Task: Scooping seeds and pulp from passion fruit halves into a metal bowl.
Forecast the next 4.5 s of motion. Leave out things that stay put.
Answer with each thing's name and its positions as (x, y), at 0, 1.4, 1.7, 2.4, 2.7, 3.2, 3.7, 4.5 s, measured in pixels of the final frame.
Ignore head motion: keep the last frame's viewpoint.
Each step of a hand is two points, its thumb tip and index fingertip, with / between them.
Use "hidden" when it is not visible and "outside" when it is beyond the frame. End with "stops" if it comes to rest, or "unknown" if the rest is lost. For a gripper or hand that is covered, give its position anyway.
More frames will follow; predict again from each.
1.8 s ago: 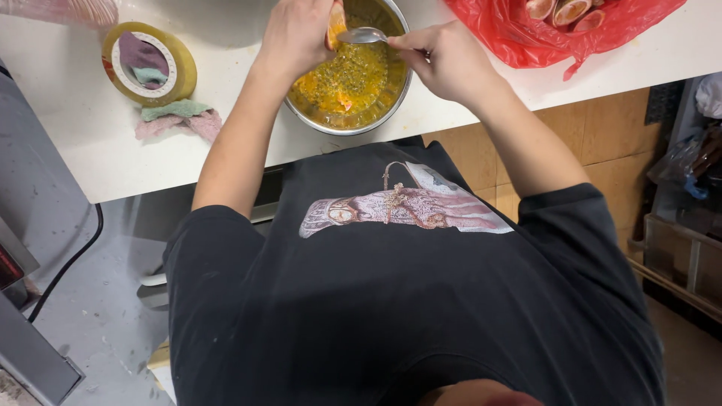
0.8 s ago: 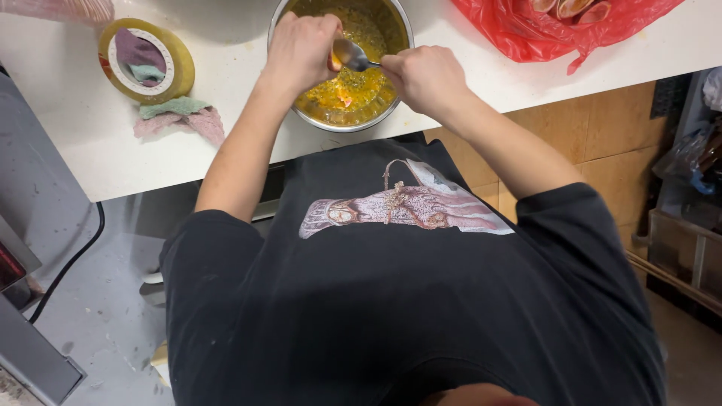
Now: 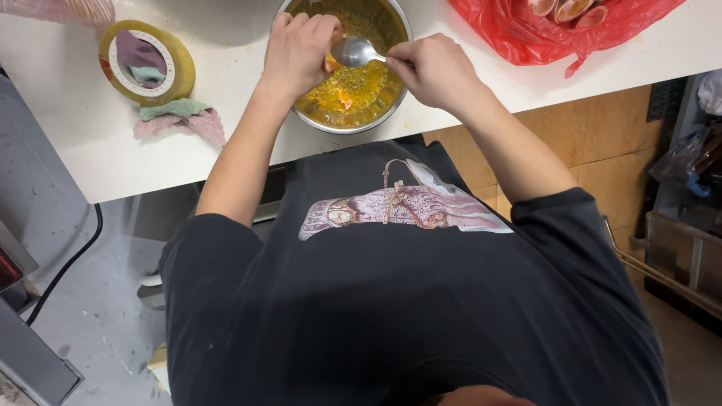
metal spoon: (365, 54) (365, 61) (359, 51) (354, 57) (370, 64) (354, 91) (347, 90) (339, 88)
passion fruit half: (331, 52) (328, 52) (329, 52) (321, 50) (317, 66) (304, 81) (304, 80) (301, 75)
left hand: (332, 61)/(335, 33) (329, 63)/(329, 36) (334, 61)/(334, 34) (322, 57)/(324, 31) (327, 86)/(313, 41) (313, 95)/(295, 51) (303, 97)/(310, 35) (304, 94)/(309, 32)
right hand: (390, 64)/(391, 61) (389, 74)/(386, 71) (376, 55)/(382, 64) (375, 62)/(383, 65) (389, 71)/(394, 78) (376, 100)/(376, 106) (365, 104)/(364, 105) (355, 102)/(353, 103)

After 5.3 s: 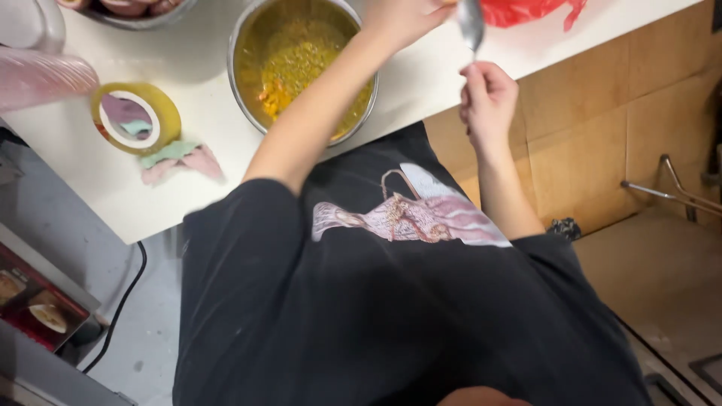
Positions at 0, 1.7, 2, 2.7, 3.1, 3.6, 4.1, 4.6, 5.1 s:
metal spoon: (473, 36) (446, 44) (369, 46) (311, 55) (316, 54) (315, 57) (311, 59) (318, 81) (324, 78)
passion fruit half: hidden hidden (298, 51) (294, 64) (293, 71) (292, 71) (292, 73) (294, 81) (290, 80)
right hand: (466, 68)/(457, 76) (446, 76)/(443, 79) (388, 72)/(381, 62) (356, 70)/(329, 48) (364, 66)/(334, 47) (348, 74)/(333, 60) (341, 69)/(338, 65) (348, 89)/(350, 88) (349, 87)/(351, 85)

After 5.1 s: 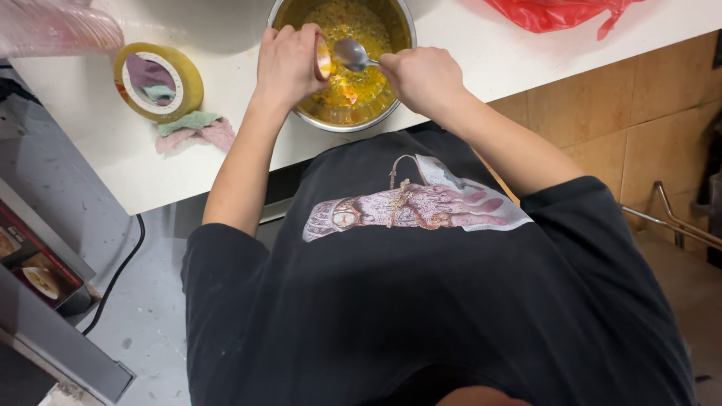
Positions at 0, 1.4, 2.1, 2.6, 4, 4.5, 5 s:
metal spoon: (360, 59) (354, 75) (345, 80) (334, 92) (327, 72) (310, 84) (316, 79)
passion fruit half: (323, 58) (321, 65) (309, 74) (282, 81) (278, 81) (278, 78) (281, 76)
left hand: (324, 79)/(320, 38) (323, 70)/(327, 39) (309, 78)/(310, 47) (296, 101)/(281, 45) (300, 105)/(278, 41) (304, 106)/(273, 37) (311, 108)/(282, 37)
right hand: (385, 72)/(386, 71) (374, 80)/(373, 82) (369, 86)/(368, 83) (355, 96)/(353, 95) (345, 84)/(345, 83) (330, 93)/(330, 91) (338, 89)/(339, 89)

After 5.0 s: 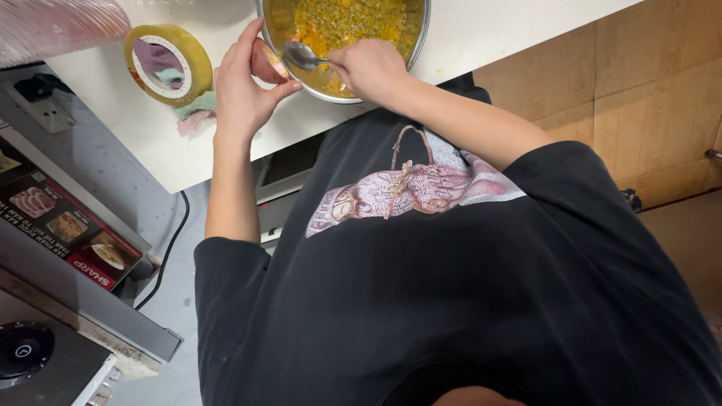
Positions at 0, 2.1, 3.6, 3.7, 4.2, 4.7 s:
metal spoon: (309, 59) outside (337, 14) (338, 15) (332, 17) (337, 21)
left hand: (304, 92)/(261, 20) outside outside/(316, 10) outside/(316, 7) outside/(316, 9) outside/(321, 19)
right hand: (333, 67)/(336, 66) outside (386, 36)/(355, 18) stops

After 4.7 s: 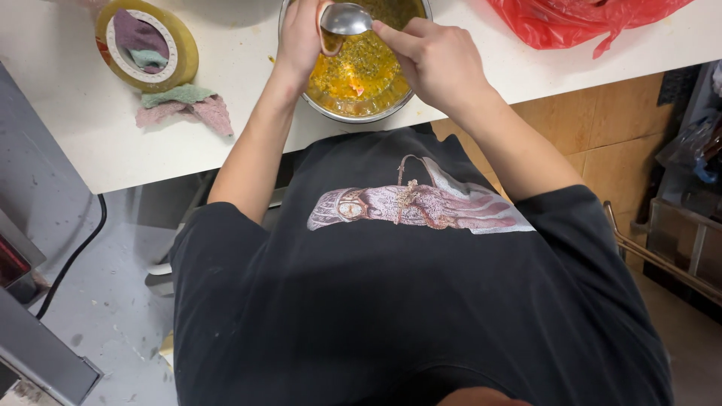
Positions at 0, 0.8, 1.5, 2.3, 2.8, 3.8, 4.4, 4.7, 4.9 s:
metal spoon: (358, 21) (361, 36) (359, 46) (356, 59) (360, 54) (355, 63) (366, 77) (352, 55) (349, 72)
passion fruit half: (329, 30) (335, 26) (334, 31) (329, 39) (329, 42) (330, 45) (320, 34) (322, 43) (309, 56)
left hand: outside/(330, 20) outside/(339, 17) (323, 2)/(338, 16) (317, 6)/(328, 20) (314, 8)/(326, 30) (320, 16)/(327, 28) (309, 11)/(316, 14) (310, 16)/(316, 16) (295, 29)/(303, 37)
right hand: (395, 47)/(374, 25) (391, 57)/(376, 39) (386, 67)/(372, 51) (388, 77)/(370, 63) (383, 69)/(372, 58) (382, 77)/(371, 66) (389, 82)/(378, 73) (379, 72)/(367, 60) (372, 86)/(359, 74)

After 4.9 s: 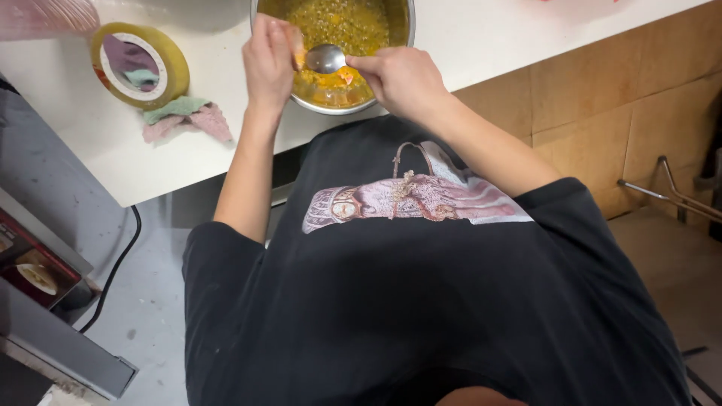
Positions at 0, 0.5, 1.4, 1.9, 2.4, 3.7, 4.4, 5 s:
metal spoon: (335, 59) (327, 66) (302, 69) (310, 65) (294, 73) stops
passion fruit half: (293, 47) (264, 54) (262, 57) (265, 56) (268, 55) (261, 54) stops
left hand: (273, 21)/(285, 28) (259, 33)/(259, 42) (250, 34)/(251, 46) (260, 33)/(257, 42) (259, 34)/(251, 42) (245, 33)/(246, 47) stops
right hand: (361, 71)/(346, 60) (354, 74)/(342, 65) (328, 83)/(322, 75) (335, 82)/(331, 74) (316, 91)/(312, 82) stops

